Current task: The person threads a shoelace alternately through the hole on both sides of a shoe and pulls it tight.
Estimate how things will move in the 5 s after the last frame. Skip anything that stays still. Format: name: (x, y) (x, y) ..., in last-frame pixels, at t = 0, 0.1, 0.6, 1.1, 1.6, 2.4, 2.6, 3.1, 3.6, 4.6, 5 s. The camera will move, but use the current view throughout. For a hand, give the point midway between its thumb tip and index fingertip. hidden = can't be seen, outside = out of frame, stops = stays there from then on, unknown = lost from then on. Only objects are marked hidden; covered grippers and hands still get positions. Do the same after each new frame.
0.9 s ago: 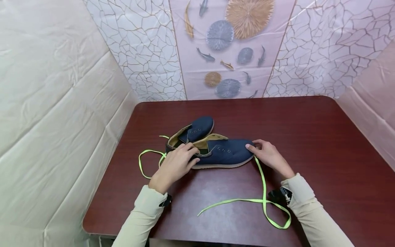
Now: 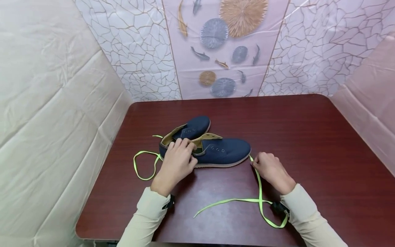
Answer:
neon green shoelace: (260, 200) (260, 200) (260, 199) (262, 198) (264, 197) (260, 198) (261, 198) (258, 197) (255, 197) (250, 197) (250, 197)
left hand: (198, 152) (201, 149) (221, 147) (224, 149) (223, 149) (224, 149) (224, 149) (223, 149) (224, 149) (226, 152) (225, 152)
right hand: (260, 165) (261, 164) (257, 163) (257, 163) (254, 162) (255, 161) (251, 157) (244, 149) (233, 157) (229, 158) (229, 159)

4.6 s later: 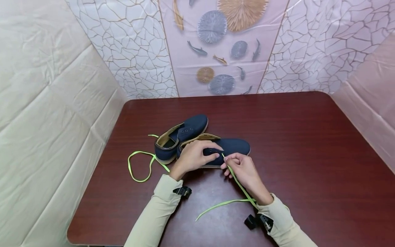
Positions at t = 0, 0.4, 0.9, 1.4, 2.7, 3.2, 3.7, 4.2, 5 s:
neon green shoelace: (250, 200) (250, 200) (248, 200) (244, 200) (249, 199) (246, 196) (241, 193) stops
left hand: (224, 153) (224, 153) (225, 155) (224, 146) (227, 150) (225, 144) (222, 137) (219, 131) (219, 136)
right hand: (228, 159) (228, 160) (227, 159) (226, 157) (227, 155) (227, 150) (222, 147) (223, 143) (225, 143)

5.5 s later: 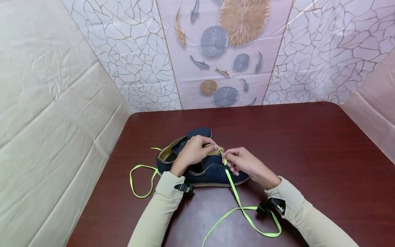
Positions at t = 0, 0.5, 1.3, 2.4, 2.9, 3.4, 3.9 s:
left hand: (221, 147) (222, 148) (221, 148) (223, 142) (223, 136) (220, 149) (221, 157)
right hand: (226, 159) (224, 158) (224, 159) (226, 149) (224, 151) (223, 150) (228, 146)

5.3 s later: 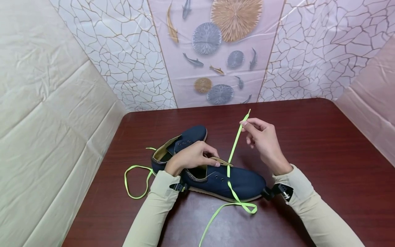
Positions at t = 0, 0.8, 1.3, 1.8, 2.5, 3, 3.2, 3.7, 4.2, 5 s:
navy blue shoe: (223, 181) (223, 180) (223, 180) (222, 178) (215, 166) stops
neon green shoelace: (233, 193) (234, 191) (235, 188) (234, 185) (238, 174) (238, 175) (241, 177) (243, 183) (241, 178) (244, 187)
left hand: (222, 164) (222, 163) (222, 162) (221, 160) (213, 149) (211, 143) (211, 145) (214, 158) (218, 162) (218, 163)
right hand: (244, 123) (247, 116) (247, 116) (248, 117) (232, 137) (230, 156) (235, 166) (240, 177) (228, 164) (227, 168)

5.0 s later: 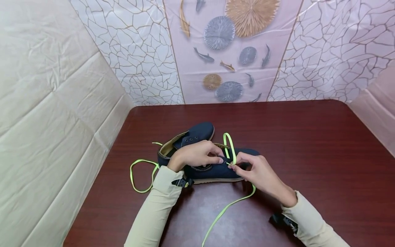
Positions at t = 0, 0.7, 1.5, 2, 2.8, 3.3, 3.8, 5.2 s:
neon green shoelace: (253, 188) (252, 191) (253, 191) (253, 192) (253, 193) (249, 192) (248, 194) (239, 174)
left hand: (227, 162) (225, 162) (223, 161) (223, 157) (224, 159) (218, 155) (208, 142) (218, 136)
right hand: (236, 167) (237, 165) (237, 166) (236, 167) (232, 167) (233, 168) (228, 167) (226, 145)

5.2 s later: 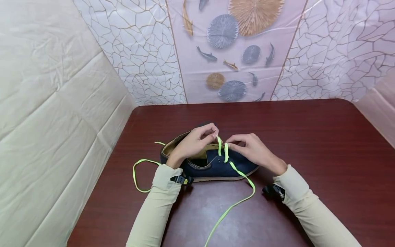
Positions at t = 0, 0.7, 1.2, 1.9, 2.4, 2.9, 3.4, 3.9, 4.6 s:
navy blue shoe: (219, 165) (221, 166) (221, 168) (224, 171) stops
neon green shoelace: (243, 175) (243, 175) (239, 175) (234, 176) stops
left hand: (221, 136) (222, 138) (222, 140) (225, 142) (225, 141) (214, 126) (212, 115) (221, 123) (220, 150)
right hand: (229, 145) (229, 149) (231, 143) (232, 149) (234, 146) (234, 146) (226, 131) (230, 134) (237, 131)

